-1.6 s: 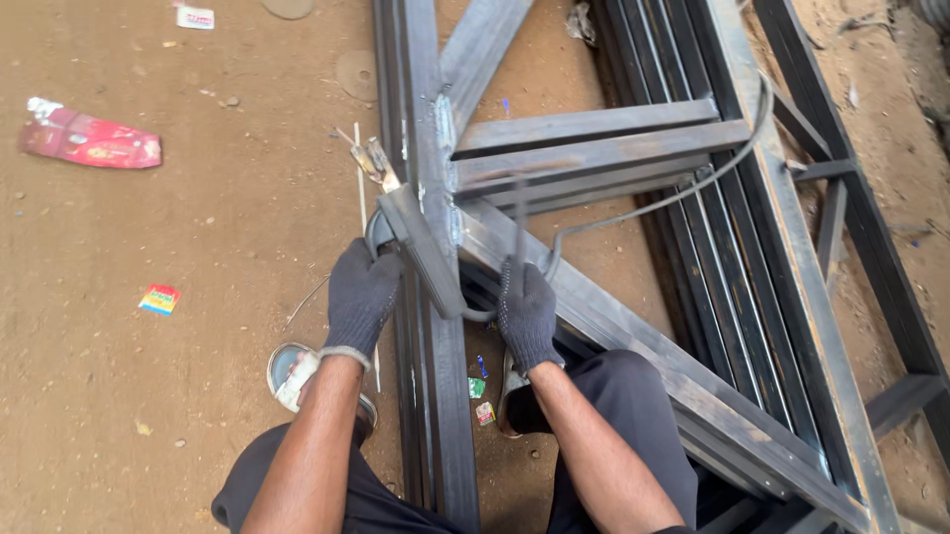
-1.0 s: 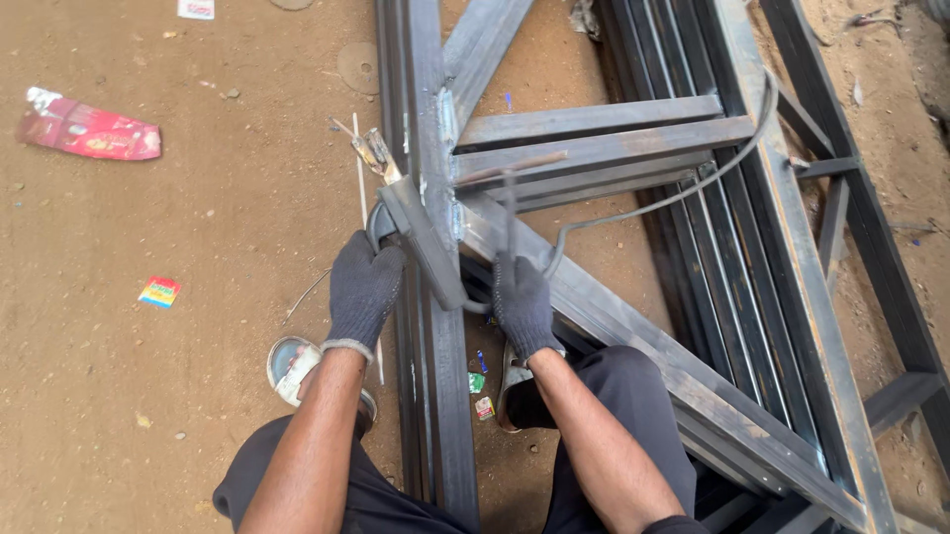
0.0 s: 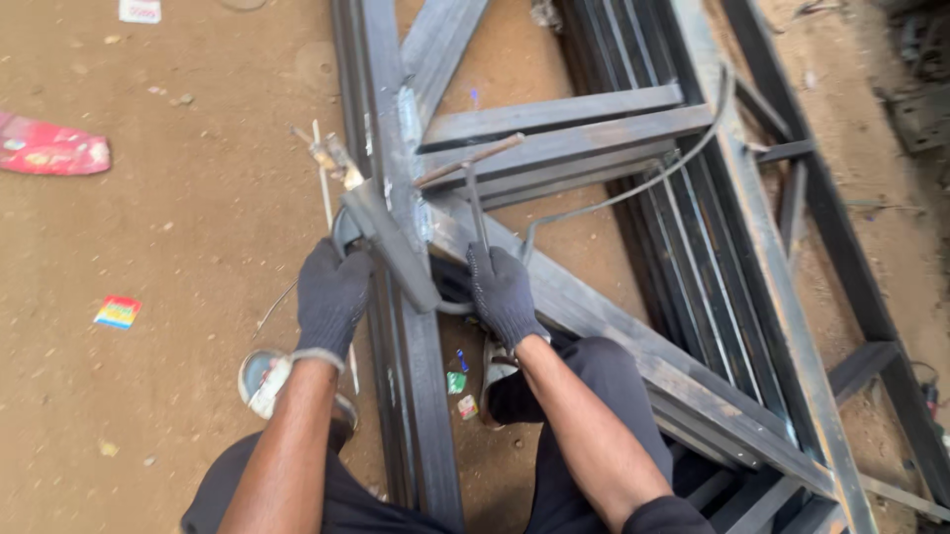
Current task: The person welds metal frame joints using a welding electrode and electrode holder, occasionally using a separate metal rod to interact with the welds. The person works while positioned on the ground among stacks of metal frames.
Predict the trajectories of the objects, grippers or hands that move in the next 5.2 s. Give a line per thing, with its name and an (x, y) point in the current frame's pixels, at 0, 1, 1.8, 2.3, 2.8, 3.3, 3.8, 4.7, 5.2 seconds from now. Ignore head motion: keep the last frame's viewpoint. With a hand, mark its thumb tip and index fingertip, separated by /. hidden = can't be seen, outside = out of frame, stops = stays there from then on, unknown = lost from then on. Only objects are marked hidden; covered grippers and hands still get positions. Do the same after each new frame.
welding electrode holder: (386, 234) (397, 235) (388, 237) (389, 242) (389, 245) (392, 248) (410, 248) (526, 244) (498, 236)
T-shaped metal chipping rod: (475, 200) (477, 184) (468, 193) (463, 185) (469, 187) (460, 200) (508, 204) (467, 178) (467, 178)
long welding electrode: (330, 225) (343, 228) (335, 232) (336, 239) (337, 241) (339, 236) (359, 238) (501, 262) (478, 264)
left hand: (361, 256)/(350, 258) (370, 258)/(365, 268) (369, 255)/(358, 268) (369, 261)/(356, 275) (372, 258)/(356, 277) (374, 261)/(362, 274) (386, 270)/(374, 276) (518, 311)/(501, 314) (487, 295)/(481, 301)
right hand: (479, 248)/(489, 272) (481, 224)/(482, 244) (481, 241)/(487, 261) (475, 233)/(478, 245) (478, 232)/(481, 247) (475, 240)/(476, 264) (486, 236)/(496, 261) (520, 296)/(547, 259) (494, 288)/(520, 260)

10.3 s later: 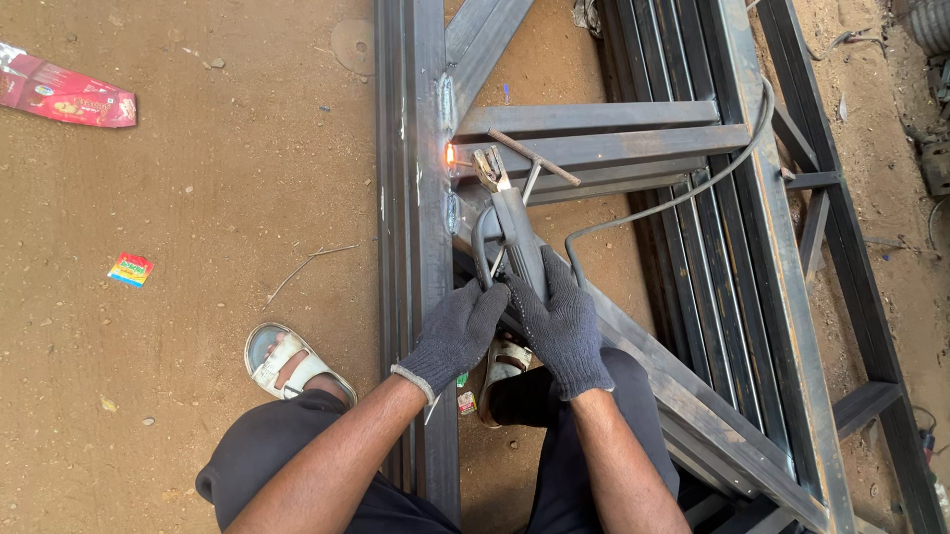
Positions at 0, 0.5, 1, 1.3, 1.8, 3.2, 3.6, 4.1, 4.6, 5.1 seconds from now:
welding electrode holder: (517, 230) (514, 232) (514, 233) (522, 233) (515, 234) (548, 283) (543, 294) (529, 293) (531, 294) (525, 300)
long welding electrode: (497, 263) (495, 264) (495, 265) (499, 264) (496, 265) (523, 295) (560, 222) (538, 226) (543, 225) (545, 233)
left hand: (505, 292)/(498, 310) (504, 291)/(497, 310) (503, 292)/(499, 312) (507, 294)/(498, 304) (501, 291)/(498, 305) (533, 334)/(509, 350) (524, 333)/(514, 335) (501, 329)/(492, 333) (510, 331)/(503, 336) (499, 326)/(498, 342)
right hand: (513, 284)/(544, 255) (511, 283)/(542, 253) (511, 286)/(544, 257) (515, 286)/(542, 256) (510, 285)/(544, 257) (538, 336)/(566, 300) (521, 356)/(565, 308) (517, 371)/(565, 321) (515, 369)/(562, 322) (507, 370)/(547, 329)

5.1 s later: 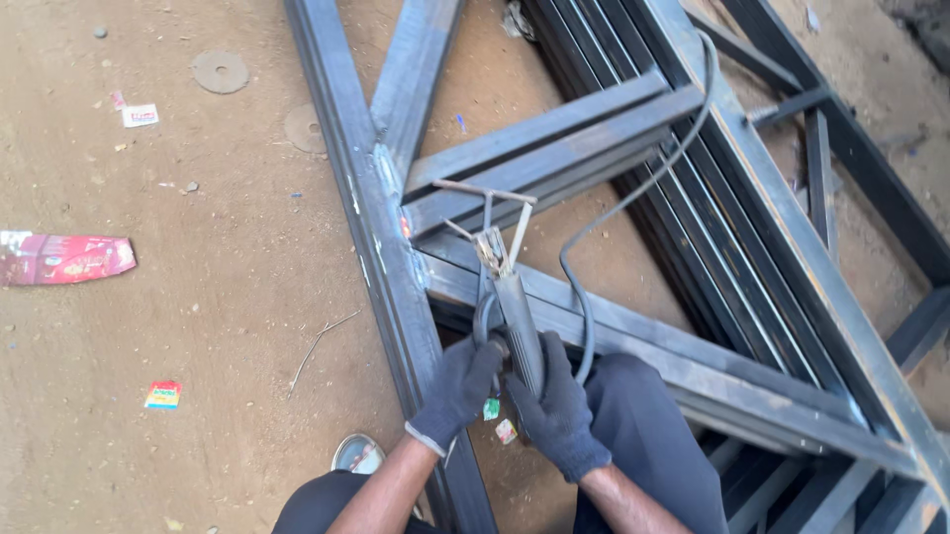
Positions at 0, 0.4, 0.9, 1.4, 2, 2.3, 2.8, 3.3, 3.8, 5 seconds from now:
welding electrode holder: (515, 311) (549, 281) (587, 219) (563, 211) (605, 208) (609, 207) (608, 193) (604, 185) (601, 185) (731, 273)
long welding electrode: (517, 245) (421, 304) (218, 334) (254, 344) (268, 357) (278, 337) (292, 322) (293, 332) (245, 352) (537, 266)
short thin electrode piece: (304, 360) (304, 360) (304, 360) (286, 344) (265, 324) (275, 307) (317, 286) (318, 294) hidden (566, 221)
left hand: (496, 343)/(502, 356) (426, 312)/(417, 291) (225, 332)/(226, 329) (258, 340)/(260, 338) (263, 355)/(261, 356) (279, 333)/(279, 333) (303, 308)/(307, 311) (305, 318)/(309, 322) (251, 355)/(245, 368) (553, 261)/(540, 264)
right hand: (513, 381)/(544, 332) (536, 351)/(587, 312) (567, 255)/(609, 228) (544, 250)/(581, 227) (560, 240)/(597, 216) (569, 239)/(607, 217) (573, 237)/(611, 218) (572, 238)/(611, 217) (576, 235)/(615, 212) (694, 288)/(691, 291)

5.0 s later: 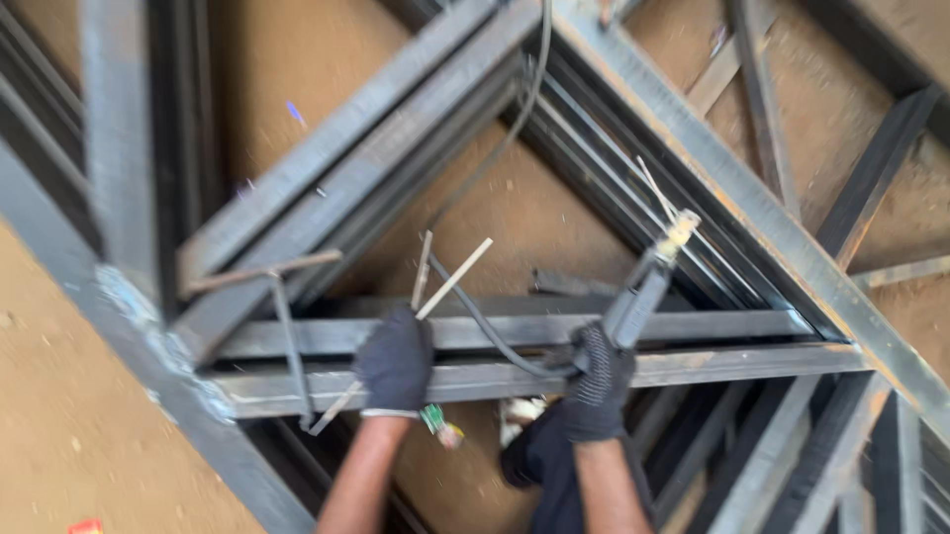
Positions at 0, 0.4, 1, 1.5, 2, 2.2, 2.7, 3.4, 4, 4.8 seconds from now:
welding electrode holder: (638, 301) (571, 280) (552, 260) (523, 265) (524, 159) (576, 80) (584, 39) (475, 109) (471, 147) (541, 134)
long welding electrode: (404, 332) (389, 306) (387, 340) (397, 367) (413, 378) (421, 379) (433, 389) (458, 373) (481, 367) (504, 372)
short thin electrode piece: (423, 270) (395, 261) (395, 286) (397, 320) (415, 332) (424, 335) (437, 345) (457, 331) (466, 352) (476, 345)
short thin electrode stub: hidden (409, 253) (402, 265) (401, 297) (410, 311) (419, 315) (433, 323) (450, 295) (456, 311) (528, 323)
left hand: (423, 320)/(410, 327) (405, 301)/(383, 279) (400, 333)/(378, 311) (409, 364)/(388, 350) (426, 376)/(408, 366) (433, 373)/(416, 366) (449, 385)/(434, 380) (461, 361)/(454, 360) (455, 351)/(450, 353) (514, 358)/(514, 366)
right hand: (591, 333)/(592, 330) (548, 311)/(552, 297) (533, 307)/(532, 304) (517, 310)/(519, 299) (538, 196)/(547, 190) (595, 117)/(603, 114) (604, 78)/(601, 74) (492, 132)/(496, 116) (489, 159)/(491, 153) (556, 155)/(551, 180)

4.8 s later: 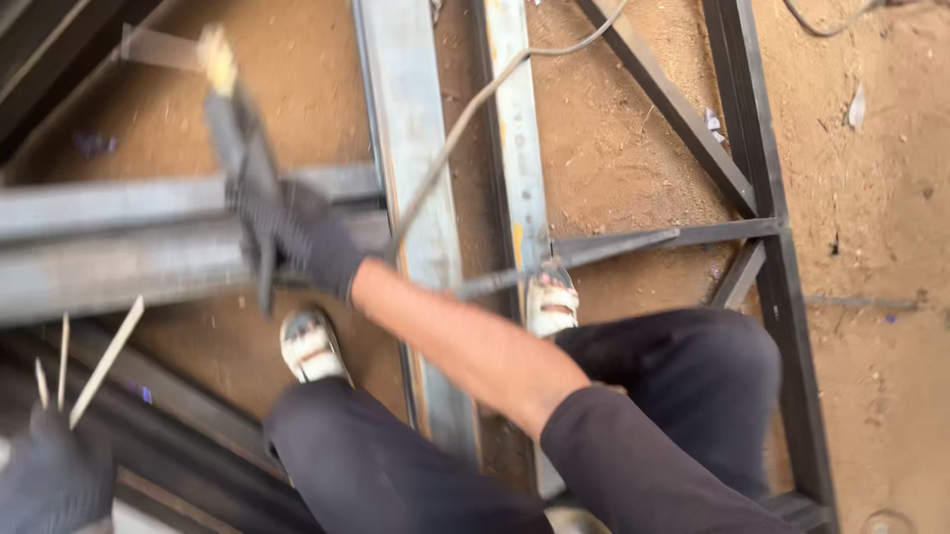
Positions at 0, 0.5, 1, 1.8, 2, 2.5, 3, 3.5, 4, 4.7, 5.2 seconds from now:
welding electrode holder: (242, 145) hidden hidden (564, 160) (555, 163) (536, 159) (484, 212) (464, 200) (361, 98) (348, 88) (356, 106)
long welding electrode: (74, 418) outside (292, 300) (316, 248) (315, 244) (335, 243) (331, 245) (310, 278) (258, 257) (265, 248) (278, 243)
short thin electrode piece: (64, 363) (170, 309) (279, 253) (308, 205) (311, 202) (344, 209) (333, 198) (296, 234) (239, 212) (246, 200) (260, 192)
short thin electrode stub: (42, 386) (176, 323) (304, 264) (328, 215) (325, 213) (320, 222) (314, 232) (308, 243) (253, 220) (259, 210) (274, 205)
left hand: (118, 408)/(105, 417) outside (302, 283)/(312, 287) (324, 242)/(327, 237) (324, 238)/(327, 239) (347, 232)/(343, 237) (340, 233)/(344, 238) (320, 261)/(341, 272) (266, 242)/(284, 251) (276, 234)/(291, 241) (290, 227)/(305, 231)
right hand: (229, 184)/(241, 216) (732, 112)/(725, 115) (787, 64)/(787, 81) (554, 211)/(560, 187) (545, 212)/(550, 191) (530, 218)/(538, 189) (501, 267)/(512, 213) (481, 259)/(501, 200) (391, 153)/(401, 92) (370, 138)/(384, 74) (412, 186)/(415, 128)

